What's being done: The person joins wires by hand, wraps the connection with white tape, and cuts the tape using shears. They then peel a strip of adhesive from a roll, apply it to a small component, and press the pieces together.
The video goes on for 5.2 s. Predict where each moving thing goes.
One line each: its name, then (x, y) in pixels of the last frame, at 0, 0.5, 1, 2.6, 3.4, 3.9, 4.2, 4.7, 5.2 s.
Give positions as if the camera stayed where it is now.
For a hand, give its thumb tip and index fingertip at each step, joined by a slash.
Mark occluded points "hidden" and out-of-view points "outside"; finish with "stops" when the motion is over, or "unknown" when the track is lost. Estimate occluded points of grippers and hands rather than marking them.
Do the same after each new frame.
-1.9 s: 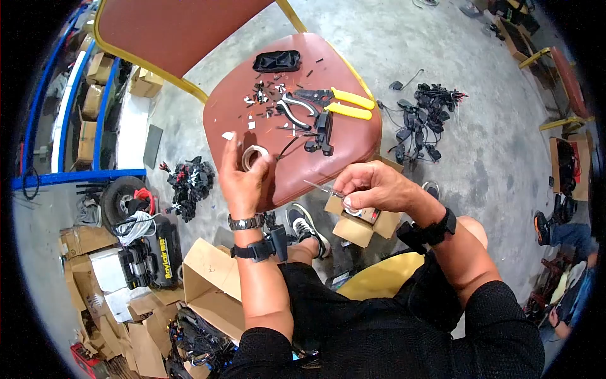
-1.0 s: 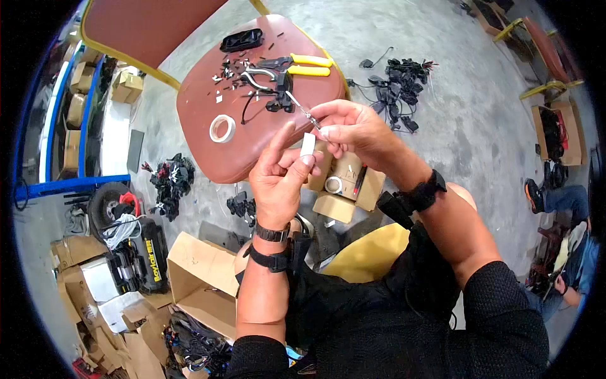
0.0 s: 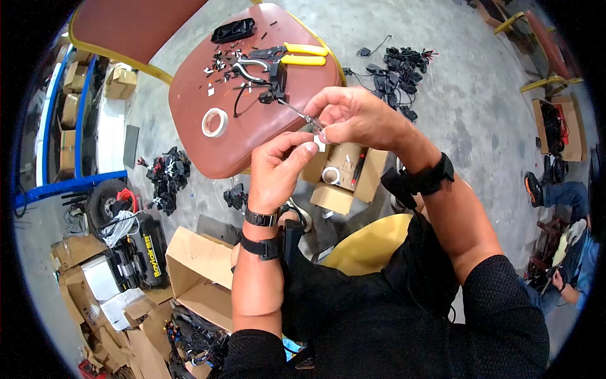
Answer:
small silver scissors: (310, 120) (316, 98) (293, 137) stops
white adhesive tape strip: (319, 143) (303, 134) (261, 113) hidden (268, 116) stops
left hand: (311, 147)/(314, 142) (293, 135)/(299, 134) (252, 116)/(260, 113) unknown
right hand: (324, 136)/(309, 118) (322, 122)/(312, 100) (306, 167)/(299, 140) (304, 163)/(297, 143) (306, 160)/(305, 143) (306, 159)/(306, 143) (306, 158)/(305, 143) (309, 158)/(305, 143) (303, 158)/(307, 142)

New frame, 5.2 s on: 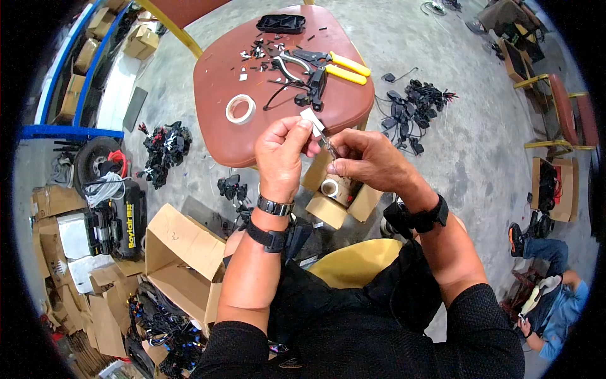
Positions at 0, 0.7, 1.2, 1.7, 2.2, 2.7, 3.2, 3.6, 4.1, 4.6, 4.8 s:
white adhesive tape strip: (312, 120) (316, 122) (317, 122) (319, 121) (321, 119) (321, 122) (321, 123) (323, 125) (324, 125) (322, 125) (321, 120)

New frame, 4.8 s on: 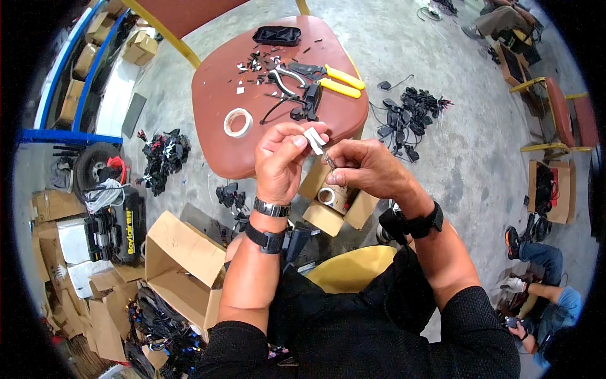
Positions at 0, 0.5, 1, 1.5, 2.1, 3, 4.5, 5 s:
small silver scissors: (327, 158) (327, 153) (327, 144) (333, 134) (346, 100) hidden (326, 100) (326, 100)
white adhesive tape strip: (315, 137) (317, 131) (313, 124) (316, 120) (308, 110) (311, 122) (277, 121) (280, 119)
white adhesive tape strip: hidden hidden hidden hidden (297, 107) (300, 118) (228, 131) (227, 131)
left hand: (301, 138)/(305, 130) (305, 132)/(306, 126) (303, 123)/(304, 122) (302, 117)/(306, 114) (294, 109)/(298, 103) (294, 119)/(300, 115) (224, 132)/(226, 130) (224, 130)/(226, 130)
right hand: (329, 181)/(328, 167) (331, 175)/(324, 161) (329, 166)/(323, 152) (333, 152)/(327, 137) (353, 114)/(357, 102) (331, 108)/(330, 104) (286, 133)/(288, 136) (290, 132)/(289, 132)

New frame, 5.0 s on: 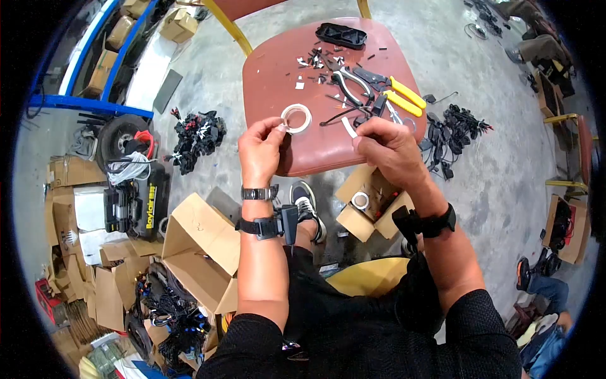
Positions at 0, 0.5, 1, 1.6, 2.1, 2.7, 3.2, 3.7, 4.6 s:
white adhesive tape strip: (349, 128) (347, 132) (351, 130) (350, 130) (353, 129) (354, 129) (354, 128) (375, 126) (394, 152)
white adhesive tape strip: (285, 127) (288, 122) (289, 127) (290, 123) (293, 126) (294, 127) (296, 132) stops
left hand: (282, 126)/(283, 126) (288, 121)/(286, 125) (290, 130)/(288, 126) (291, 125)/(288, 125) (292, 130)/(287, 126) (293, 138)/(286, 126) (295, 144)/(293, 132) (293, 131)/(289, 123) (384, 144)/(383, 139)
right hand: (358, 143)/(357, 143) (355, 145)/(358, 149) (358, 145)/(361, 148) (357, 146)/(360, 148) (360, 144)/(362, 147) (359, 143)/(361, 146) (361, 141)/(362, 145) (379, 138)/(379, 141) (400, 158)/(399, 159)

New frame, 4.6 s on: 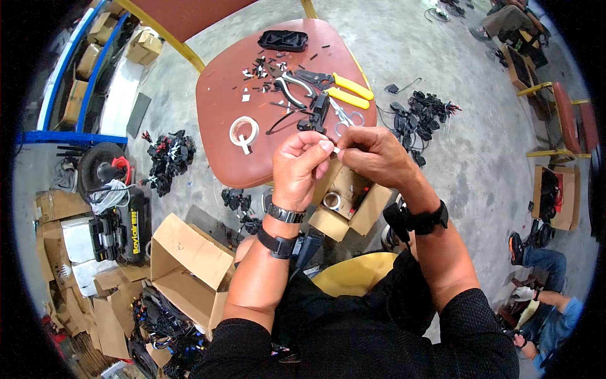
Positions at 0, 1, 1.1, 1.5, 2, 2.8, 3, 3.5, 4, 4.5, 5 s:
white adhesive tape strip: (336, 150) (318, 118) (319, 117) (318, 122) (313, 127) (313, 115) (311, 118) (303, 117) stops
left hand: (324, 144)/(323, 139) (295, 111)/(291, 99) (296, 110)/(291, 100) (299, 110)/(297, 101) (297, 111)/(294, 107) (292, 120)/(283, 96) stops
right hand: (344, 156)/(343, 156) (327, 128)/(324, 130) (328, 127)/(326, 129) (330, 131)/(327, 131) (331, 134)/(330, 134) (322, 127)/(317, 131) (319, 128)/(317, 129) (311, 128)/(308, 129) (311, 129)/(307, 131) (310, 127)/(308, 132) (310, 128)/(308, 136)

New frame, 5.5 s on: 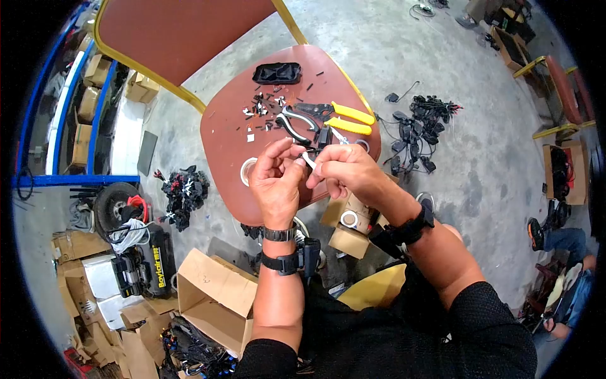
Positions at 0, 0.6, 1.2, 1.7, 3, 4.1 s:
white adhesive tape strip: (309, 160) (315, 158) (313, 155) (304, 148) (320, 151) (324, 140)
left hand: (301, 161)/(289, 139) (307, 160)/(294, 139) (308, 158)/(292, 135) (302, 158)/(281, 137) (315, 165)/(296, 137) (310, 162)/(295, 140)
right hand: (319, 169)/(316, 177) (321, 161)/(315, 167) (324, 151)/(315, 154) (337, 145)/(328, 148) (327, 139)/(323, 144) (330, 141)/(324, 141)

